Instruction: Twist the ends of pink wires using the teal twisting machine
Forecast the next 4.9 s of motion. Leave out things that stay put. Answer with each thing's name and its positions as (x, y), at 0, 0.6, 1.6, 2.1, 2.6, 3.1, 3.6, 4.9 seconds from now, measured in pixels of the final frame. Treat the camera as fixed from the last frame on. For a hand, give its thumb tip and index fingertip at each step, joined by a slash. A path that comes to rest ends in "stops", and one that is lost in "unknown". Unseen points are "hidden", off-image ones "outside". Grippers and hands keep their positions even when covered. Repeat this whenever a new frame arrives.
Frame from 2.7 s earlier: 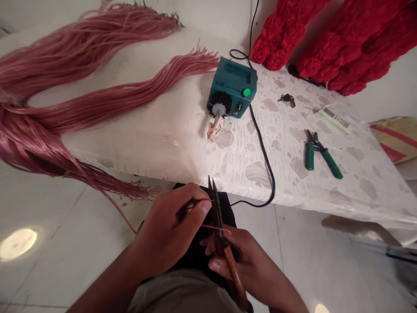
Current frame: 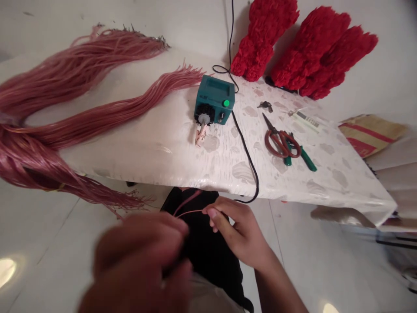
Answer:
single pink wire: (190, 212) (207, 213) (207, 226) (207, 217) (177, 129) (162, 131) (168, 126) (170, 126)
left hand: (187, 238)/(194, 226) (198, 214)/(207, 216) (198, 223)/(199, 236) (198, 215)/(202, 229) (180, 127)/(181, 138) (187, 108)/(183, 118) (192, 107)/(188, 117) (182, 93)/(180, 107)
right hand: (213, 211)/(207, 224) (217, 214)/(212, 220) (214, 226)/(214, 236) (215, 215)/(215, 227) (236, 109)/(232, 105) (225, 103)/(224, 99) stops

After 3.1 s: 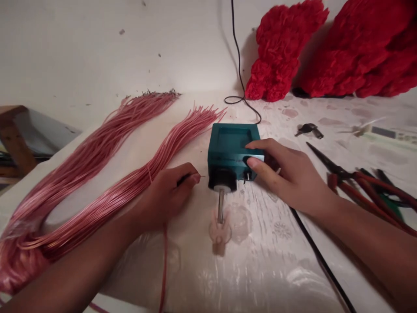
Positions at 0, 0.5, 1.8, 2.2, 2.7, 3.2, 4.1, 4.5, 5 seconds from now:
single pink wire: (167, 222) (172, 219) (175, 220) (171, 225) outside outside hidden outside outside
left hand: (198, 176)/(195, 187) (204, 174)/(201, 187) (188, 164)/(189, 177) (210, 178)/(200, 192) outside unknown
right hand: (250, 162)/(248, 153) (251, 159)/(247, 152) (251, 158)/(247, 150) (252, 158)/(245, 149) (317, 236)/(291, 222) unknown

